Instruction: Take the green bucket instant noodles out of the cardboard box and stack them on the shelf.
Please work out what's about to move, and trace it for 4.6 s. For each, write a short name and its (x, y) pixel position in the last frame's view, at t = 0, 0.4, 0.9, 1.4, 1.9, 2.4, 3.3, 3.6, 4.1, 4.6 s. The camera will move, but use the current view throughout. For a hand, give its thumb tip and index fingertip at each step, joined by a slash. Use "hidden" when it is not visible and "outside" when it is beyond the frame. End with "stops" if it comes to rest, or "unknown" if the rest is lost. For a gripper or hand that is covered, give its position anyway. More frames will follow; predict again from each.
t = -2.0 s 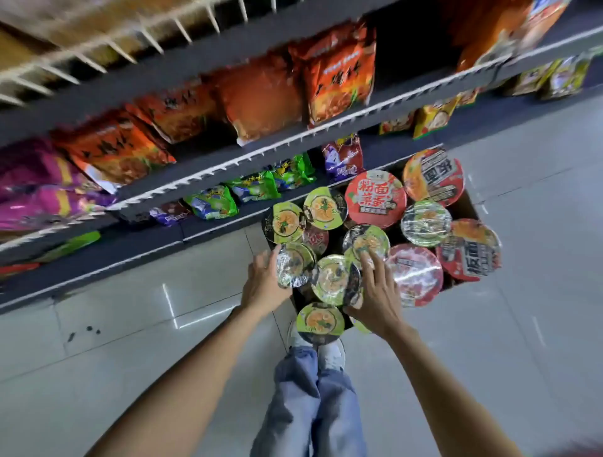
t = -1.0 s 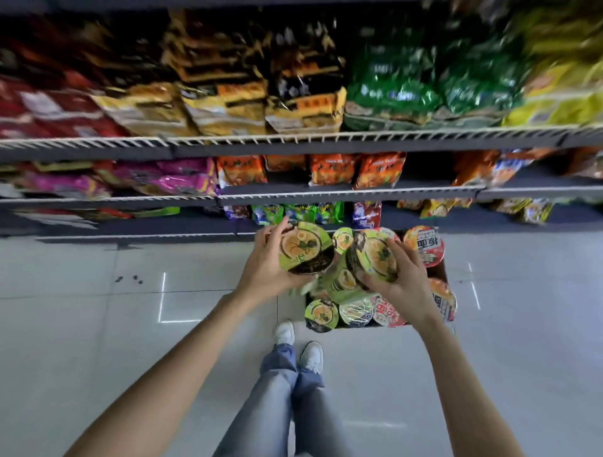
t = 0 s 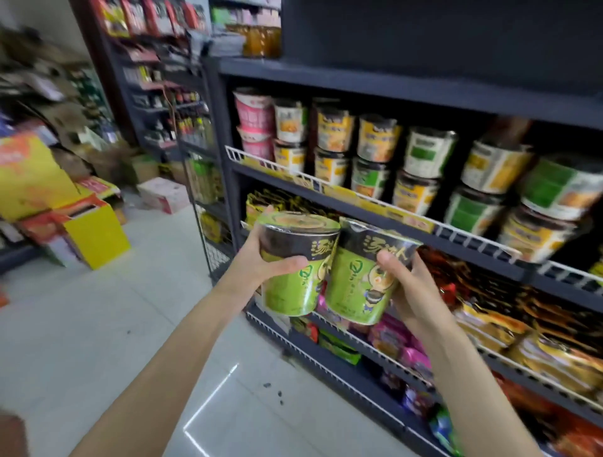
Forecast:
green noodle cup with black rim: (295, 264) (236, 99) (243, 14) (273, 37) (277, 43) (271, 33) stops
green noodle cup with black rim: (366, 273) (301, 90) outside outside outside stops
left hand: (307, 266)/(286, 213) (249, 94)/(219, 54) (259, 7)/outside (281, 20)/(259, 11) (279, 29)/(258, 2) (258, 10)/outside (420, 400)/(429, 400) outside outside outside
right hand: (374, 259)/(377, 244) (301, 76)/(321, 66) outside outside outside (281, 15)/outside outside outside outside outside

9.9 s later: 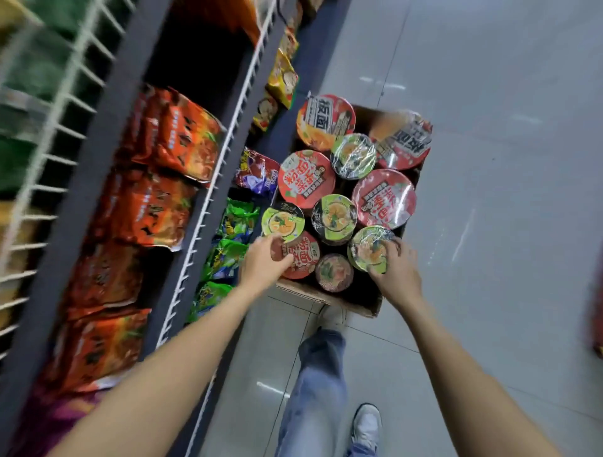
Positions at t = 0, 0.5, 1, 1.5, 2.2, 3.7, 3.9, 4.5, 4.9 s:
green noodle cup with black rim: (283, 222) (285, 222) (262, 289) hidden hidden hidden hidden hidden hidden
green noodle cup with black rim: (371, 249) (371, 249) (383, 296) hidden hidden hidden hidden hidden hidden
left hand: (293, 254)/(283, 236) (299, 244)/(277, 202) (285, 326)/(247, 249) unknown
right hand: (369, 266)/(383, 242) (356, 269)/(374, 231) (350, 349)/(413, 256) unknown

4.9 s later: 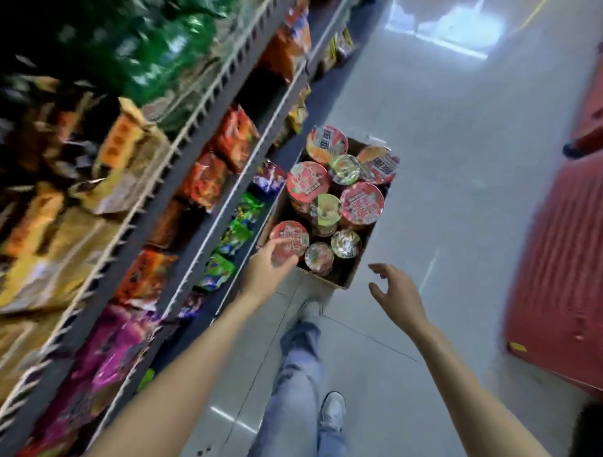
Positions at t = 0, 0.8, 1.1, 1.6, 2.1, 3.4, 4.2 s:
green noodle cup with black rim: (325, 209) (328, 209) (315, 208) (290, 232) hidden hidden hidden
green noodle cup with black rim: (345, 170) (342, 170) (349, 155) (330, 200) hidden hidden hidden
left hand: (300, 258)/(291, 245) (333, 223)/(317, 191) (322, 223)/(297, 196) (308, 257)/(274, 207) unknown
right hand: (371, 286)/(369, 269) (336, 189)/(340, 157) (335, 169)/(351, 144) (322, 217)/(347, 162) unknown

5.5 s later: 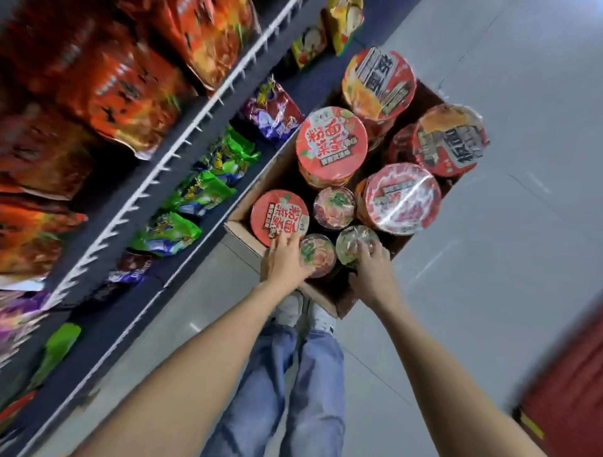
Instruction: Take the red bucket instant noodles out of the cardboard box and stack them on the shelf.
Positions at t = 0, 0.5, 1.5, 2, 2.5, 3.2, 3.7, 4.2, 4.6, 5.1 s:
left hand: (316, 266)/(302, 233) (321, 276)/(319, 227) unknown
right hand: (356, 275)/(361, 239) (350, 269)/(343, 220) unknown

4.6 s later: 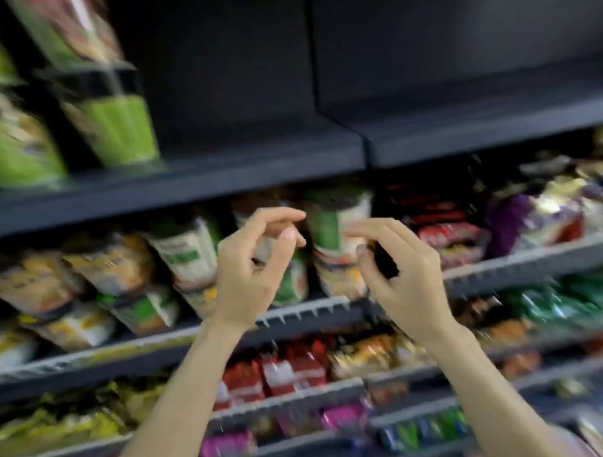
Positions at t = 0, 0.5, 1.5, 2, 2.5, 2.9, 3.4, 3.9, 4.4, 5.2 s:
red noodle cup: outside outside outside outside outside outside outside outside (375, 16) outside
red noodle cup: outside outside outside outside outside outside outside (582, 393) (173, 28) (194, 102)
left hand: (292, 226)/(304, 216) outside outside outside outside outside outside/(592, 426) outside/(512, 278) outside (217, 102)/(119, 30)
right hand: (359, 241)/(341, 231) outside outside outside outside outside outside outside outside outside

